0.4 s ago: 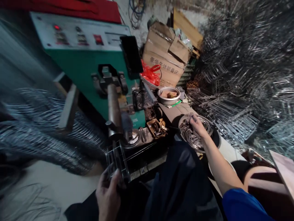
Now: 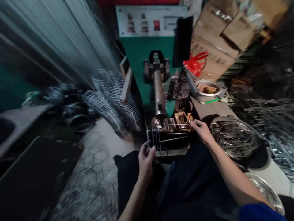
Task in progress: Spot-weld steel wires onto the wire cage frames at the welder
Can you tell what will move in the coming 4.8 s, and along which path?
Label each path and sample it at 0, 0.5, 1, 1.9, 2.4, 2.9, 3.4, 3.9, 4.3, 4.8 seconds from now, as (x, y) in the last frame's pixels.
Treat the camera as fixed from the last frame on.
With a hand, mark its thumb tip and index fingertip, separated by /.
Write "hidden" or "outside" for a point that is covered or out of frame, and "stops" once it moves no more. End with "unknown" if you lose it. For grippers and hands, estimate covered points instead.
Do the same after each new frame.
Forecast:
wire cage frame: (154, 141) (156, 141) (156, 139) (157, 137) (151, 167) (151, 151) (157, 139) (158, 136) (158, 133) (156, 134)
U-shaped steel wire: (177, 135) (170, 135) (170, 131) (170, 132) hidden hidden hidden hidden hidden hidden
left hand: (154, 148)/(150, 141) (156, 145)/(151, 140) (157, 142)/(152, 137) (157, 140)/(153, 135) (140, 160)/(142, 147) (152, 161)/(148, 151) (159, 145)/(153, 137) (160, 142)/(155, 135) stops
right hand: (190, 123)/(194, 129) (179, 129)/(187, 133) (178, 124)/(186, 129) (180, 122)/(187, 127) (180, 156)/(179, 151) (182, 142)/(185, 142) (179, 126)/(186, 129) (179, 123)/(187, 126) (181, 122)/(187, 123) (178, 126)/(184, 131)

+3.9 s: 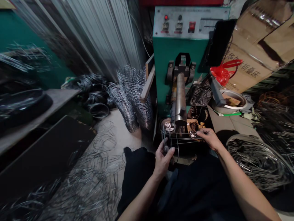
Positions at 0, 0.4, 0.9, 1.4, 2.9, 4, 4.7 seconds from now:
wire cage frame: (170, 141) (171, 138) (169, 138) (171, 137) (184, 210) (180, 195) (182, 195)
left hand: (174, 148)/(167, 138) (174, 146)/(167, 137) (173, 146)/(166, 137) (173, 140)/(167, 132) (169, 156)/(171, 154) (167, 137)/(168, 142) (167, 136)/(167, 141)
right hand: (196, 132)/(204, 137) (199, 131)/(204, 134) (195, 136)/(200, 142) (192, 131)/(198, 137) (188, 157)/(185, 152) (188, 140)/(185, 134) (188, 138)/(186, 136)

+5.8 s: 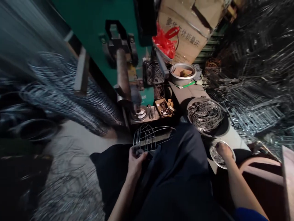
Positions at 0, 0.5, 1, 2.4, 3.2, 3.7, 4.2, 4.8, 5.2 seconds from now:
wire cage frame: (145, 139) (136, 137) (127, 136) (116, 129) (119, 131) (147, 169) (134, 149) (127, 138) (124, 137)
left hand: (147, 151)/(139, 147) (145, 149)/(135, 147) (138, 148)/(128, 147) (128, 138)/(118, 139) (130, 148)/(121, 145) (149, 195)/(149, 178) (133, 151)/(135, 146) (124, 139)/(126, 135) (119, 137)/(122, 134)
right hand: (215, 142)/(215, 145) (215, 141)/(217, 145) (149, 129)/(144, 130) (140, 117)/(140, 118) (193, 122)/(194, 121) unknown

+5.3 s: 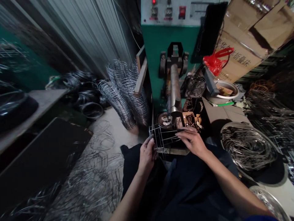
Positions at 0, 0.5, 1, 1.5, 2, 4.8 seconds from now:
wire cage frame: (157, 139) (154, 134) (154, 133) (154, 128) (79, 171) (188, 175)
left hand: (154, 138)/(154, 135) (151, 134)/(151, 130) (152, 131)/(152, 129) (152, 123)/(153, 123) (64, 166)/(69, 158) (188, 181)/(183, 174)
right hand: (180, 137)/(176, 135) (177, 132)/(171, 130) (179, 129)/(176, 128) (183, 123)/(179, 122) (190, 149)/(188, 145) (240, 151)/(242, 153)

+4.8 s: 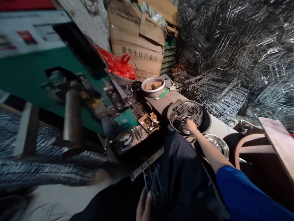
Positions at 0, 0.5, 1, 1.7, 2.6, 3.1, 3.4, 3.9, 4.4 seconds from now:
wire cage frame: (152, 182) (145, 184) (124, 191) (105, 187) (97, 186) (91, 183) (98, 184) (117, 193) (119, 203)
U-shaped steel wire: hidden hidden hidden (175, 119) (118, 168) (117, 165) (127, 161) (134, 166) hidden
left hand: (150, 191)/(150, 185) (142, 198)/(141, 188) (122, 209)/(122, 195) (99, 201)/(99, 193) (96, 197)/(96, 188) (88, 197)/(92, 185) (99, 199)/(97, 189) (124, 218)/(115, 207) outside/(128, 200)
right hand: (182, 123)/(185, 123) (182, 125)/(185, 123) (179, 129)/(181, 126) (175, 111)/(176, 114) (125, 157)/(138, 155) (123, 153)/(138, 149) (132, 148)/(145, 146) (137, 153)/(144, 155) (131, 197)/(135, 196)

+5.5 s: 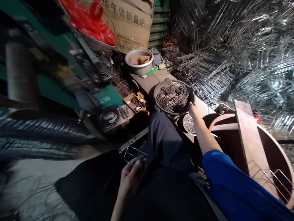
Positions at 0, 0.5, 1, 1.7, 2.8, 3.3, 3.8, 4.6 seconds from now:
wire cage frame: (135, 157) (134, 158) (126, 169) (126, 178) (126, 178) (129, 175) (130, 172) (130, 170)
dark pliers: hidden hidden (163, 122) (175, 158) (154, 175) (154, 173) (154, 168) (152, 163)
left hand: (140, 161)/(142, 156) (141, 164)/(145, 159) (135, 176)/(139, 167) (138, 186)/(140, 172) (140, 186)/(141, 169) (139, 183)/(143, 170) (140, 176)/(144, 167) (139, 174)/(145, 168)

